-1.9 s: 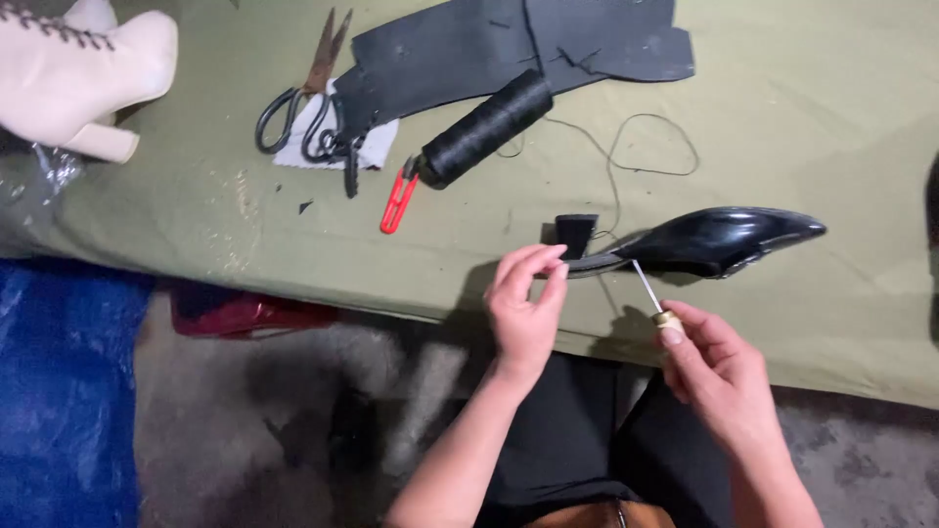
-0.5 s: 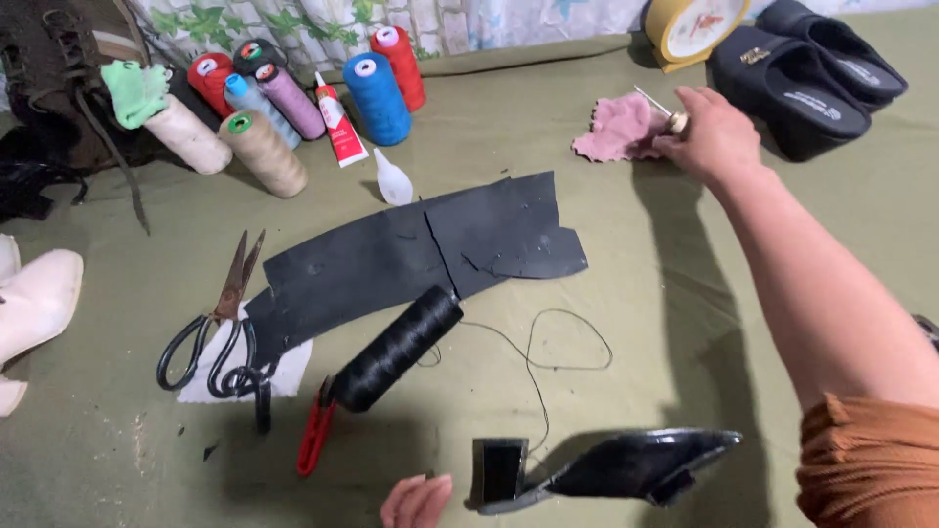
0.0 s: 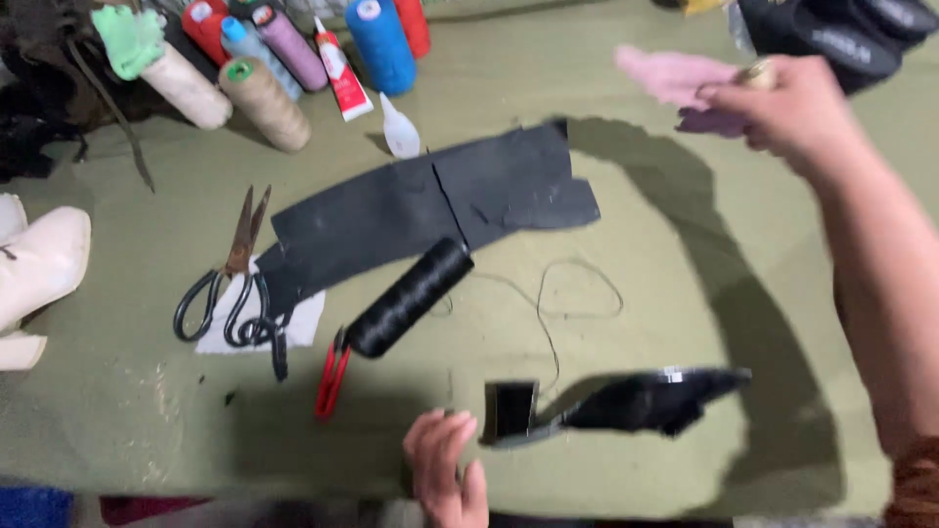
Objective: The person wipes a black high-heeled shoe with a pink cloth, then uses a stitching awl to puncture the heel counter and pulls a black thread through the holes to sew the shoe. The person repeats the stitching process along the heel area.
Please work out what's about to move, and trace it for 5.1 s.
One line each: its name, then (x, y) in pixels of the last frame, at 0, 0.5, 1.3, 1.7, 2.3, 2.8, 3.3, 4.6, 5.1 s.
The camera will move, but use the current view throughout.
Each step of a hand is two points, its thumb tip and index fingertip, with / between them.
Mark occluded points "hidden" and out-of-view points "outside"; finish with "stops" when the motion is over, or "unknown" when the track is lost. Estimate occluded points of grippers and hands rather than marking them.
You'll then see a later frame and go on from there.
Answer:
black high-heeled mule shoe: (616, 403) (601, 398) (628, 371) (630, 369) (622, 372) (624, 376) (644, 342) (619, 337) (633, 338)
pink cloth: (682, 85) (720, 399) (820, 364) (751, 349) (724, 340) (744, 380) (621, 402) (710, 448) (623, 406)
stitching awl: (757, 75) (831, 457) (866, 425) (768, 418) (744, 406) (810, 450) (674, 443) (767, 440) (628, 457)
left hand: (469, 456)/(472, 426) (542, 460)/(519, 427) (559, 464)/(544, 404) (576, 471)/(563, 419) (574, 470)/(559, 421) (564, 460)/(550, 422) (551, 446)/(536, 416) (545, 412)/(524, 375) (552, 433)/(532, 395)
right hand: (704, 95)/(720, 107) (756, 427)/(801, 428) (841, 412)/(848, 391) (724, 401)/(747, 379) (744, 403)/(749, 357) (768, 428)/(781, 400) (686, 439)/(637, 397) (741, 461)/(725, 445) (631, 470)/(613, 437)

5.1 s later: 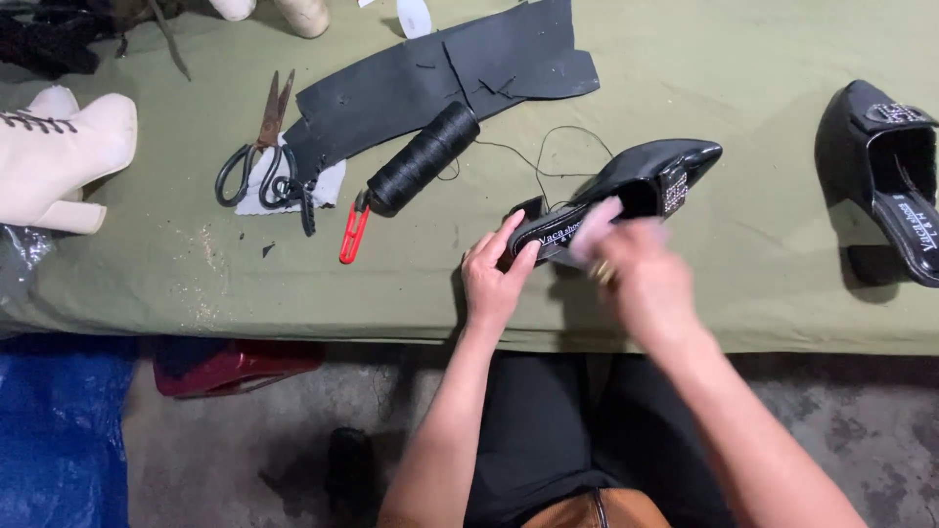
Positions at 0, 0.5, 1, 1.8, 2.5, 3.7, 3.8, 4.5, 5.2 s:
black high-heeled mule shoe: (619, 191) (619, 199) (628, 200) (632, 213) (637, 216) (646, 213) (643, 212) (643, 208) (634, 211)
pink cloth: (602, 229) (690, 121) (605, 243) (761, 172) (748, 160) (734, 209) (702, 245) (730, 219) (778, 196)
stitching awl: (603, 271) (714, 142) (667, 262) (815, 221) (793, 195) (763, 249) (769, 255) (824, 238) (841, 242)
left hand: (538, 245)/(521, 211) (532, 252)/(529, 221) (529, 252)/(524, 222) (555, 269)/(530, 226) (558, 269)/(534, 224) (551, 268)/(532, 226) (552, 266)/(533, 225) (553, 263)/(534, 222) (574, 266)/(546, 223)
right hand: (606, 284)/(591, 253) (715, 147)/(708, 119) (618, 271)/(611, 230) (769, 188)/(782, 170) (773, 193)/(784, 154) (733, 242)/(738, 226) (718, 245)/(709, 237) (778, 212)/(771, 200) (772, 222)/(799, 197)

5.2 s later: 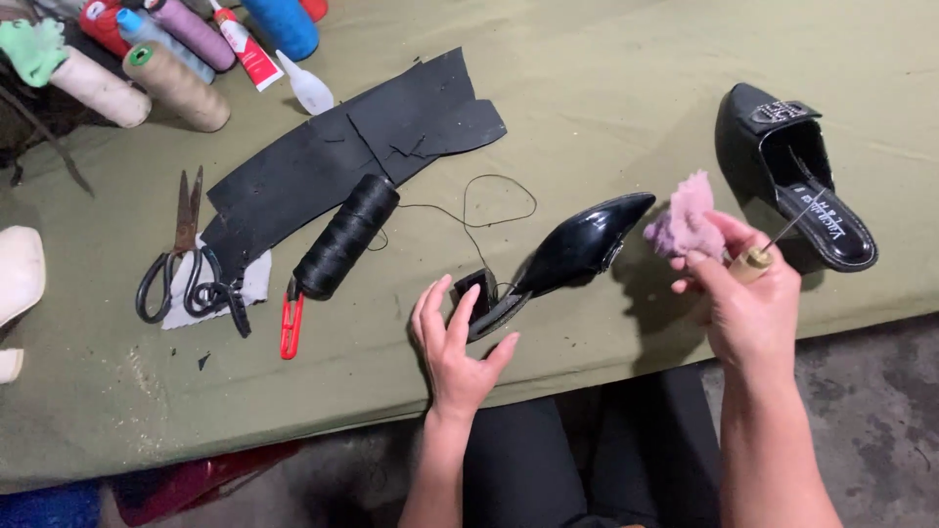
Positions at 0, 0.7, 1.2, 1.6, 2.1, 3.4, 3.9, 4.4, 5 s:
black high-heeled mule shoe: (558, 261) (555, 243) (530, 260) (544, 245) (546, 246) (548, 258) (552, 253) (531, 242) (530, 258)
pink cloth: (688, 223) (652, 205) (581, 224) (574, 263) (553, 297) (659, 214) stops
stitching awl: (754, 260) (702, 230) (569, 305) (582, 305) (556, 338) (681, 306) (591, 332) (581, 338) (557, 341)
left hand: (513, 326)/(475, 290) (484, 303)/(468, 279) (484, 307)/(467, 283) (484, 307)/(466, 283) (485, 309)/(465, 285) (474, 312)/(461, 291) (486, 316)/(466, 276) (485, 305)/(482, 274) (469, 309)/(471, 271)
right hand: (687, 250)/(707, 220) (656, 224)/(672, 202) (577, 306)/(554, 268) (584, 307)/(570, 268) (562, 357)/(540, 332) (654, 316)/(648, 268) (595, 351)/(583, 306) (581, 350)/(567, 316) (560, 352)/(545, 315)

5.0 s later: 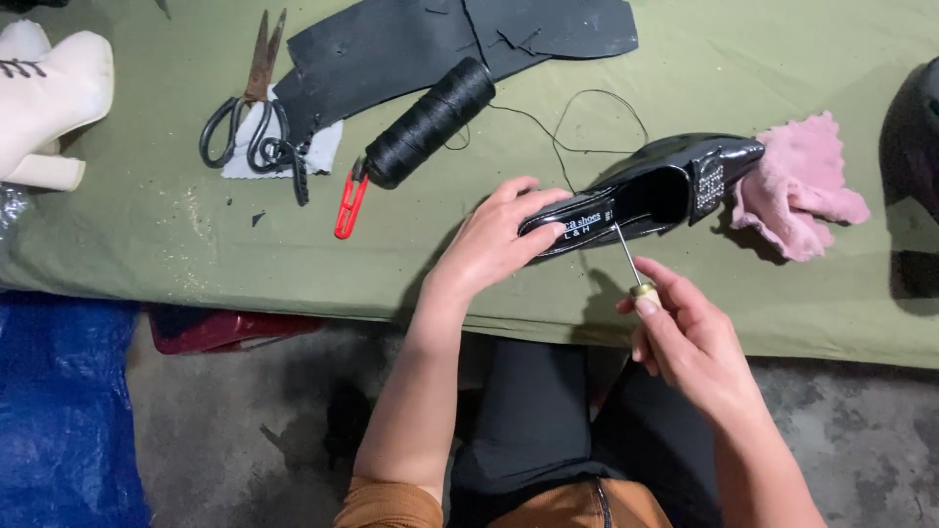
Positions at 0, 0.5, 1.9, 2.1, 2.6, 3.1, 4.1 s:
black high-heeled mule shoe: (643, 194) (650, 197) (650, 226) (649, 227) (649, 226) (651, 225) (658, 219)
stitching awl: (643, 292) (637, 278) (625, 300) (626, 300) (612, 273) (623, 277) (629, 260)
left hand: (556, 232)/(567, 194) (571, 243)/(573, 202) (553, 264)/(574, 236) (553, 265)/(574, 239) (552, 264)/(575, 237) (549, 257)/(576, 239) (562, 256)/(580, 238)
right hand: (644, 303)/(635, 261) (638, 291)/(628, 252) (621, 318)/(619, 282) (621, 318)/(620, 282) (624, 319)/(617, 278) (625, 309)/(624, 271) (641, 286)/(629, 250)

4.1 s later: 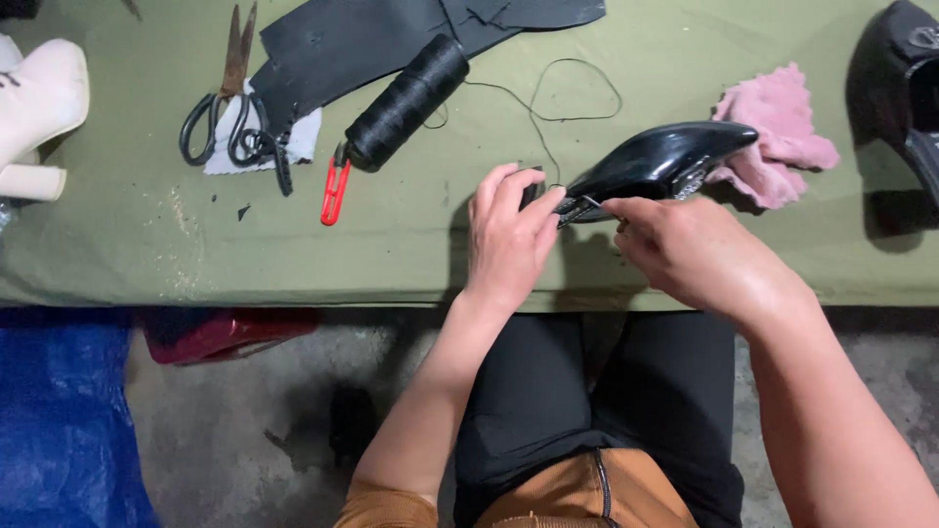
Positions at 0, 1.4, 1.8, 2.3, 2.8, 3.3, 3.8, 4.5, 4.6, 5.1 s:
stitching awl: (609, 213) (589, 218) (606, 245) (589, 215) (605, 240) (587, 216) (588, 217) (599, 230) (615, 243) (590, 214)
right hand: (622, 236)/(608, 204) (610, 258)/(594, 224) (607, 254)/(591, 222) (627, 254)/(597, 222) (607, 248)/(589, 219) (613, 264)/(599, 223) (616, 261)/(605, 229) (602, 256)/(591, 226) (614, 257)/(600, 227) (636, 258)/(599, 222)

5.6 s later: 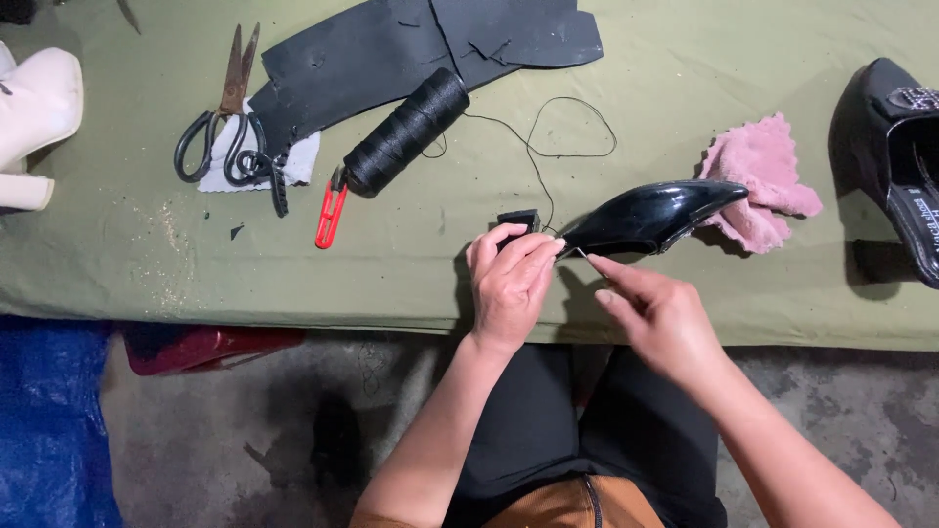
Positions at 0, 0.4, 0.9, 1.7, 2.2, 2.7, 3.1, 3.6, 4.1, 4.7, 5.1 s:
stitching awl: (587, 258) (582, 253) (581, 251) (586, 255) (603, 279) (604, 277) (584, 250) (581, 249) (573, 248) (589, 268) (591, 271)
left hand: (550, 252)/(562, 243) (551, 249)/(560, 241) (551, 249)/(561, 240) (543, 245)/(555, 235) (542, 240)/(555, 234) (547, 245)/(558, 233) (548, 246)/(560, 234) (549, 248)/(561, 238) (546, 258)/(551, 235) (542, 229)/(547, 231) (543, 229)/(542, 233)
right hand: (600, 297)/(595, 266) (607, 295)/(589, 264) (623, 302)/(591, 261) (599, 296)/(599, 258) (602, 285)/(582, 262) (603, 287)/(587, 260) (597, 290)/(589, 256) (593, 292)/(587, 256) (579, 287)/(578, 252) (588, 281)/(579, 242) (593, 285)/(578, 251)

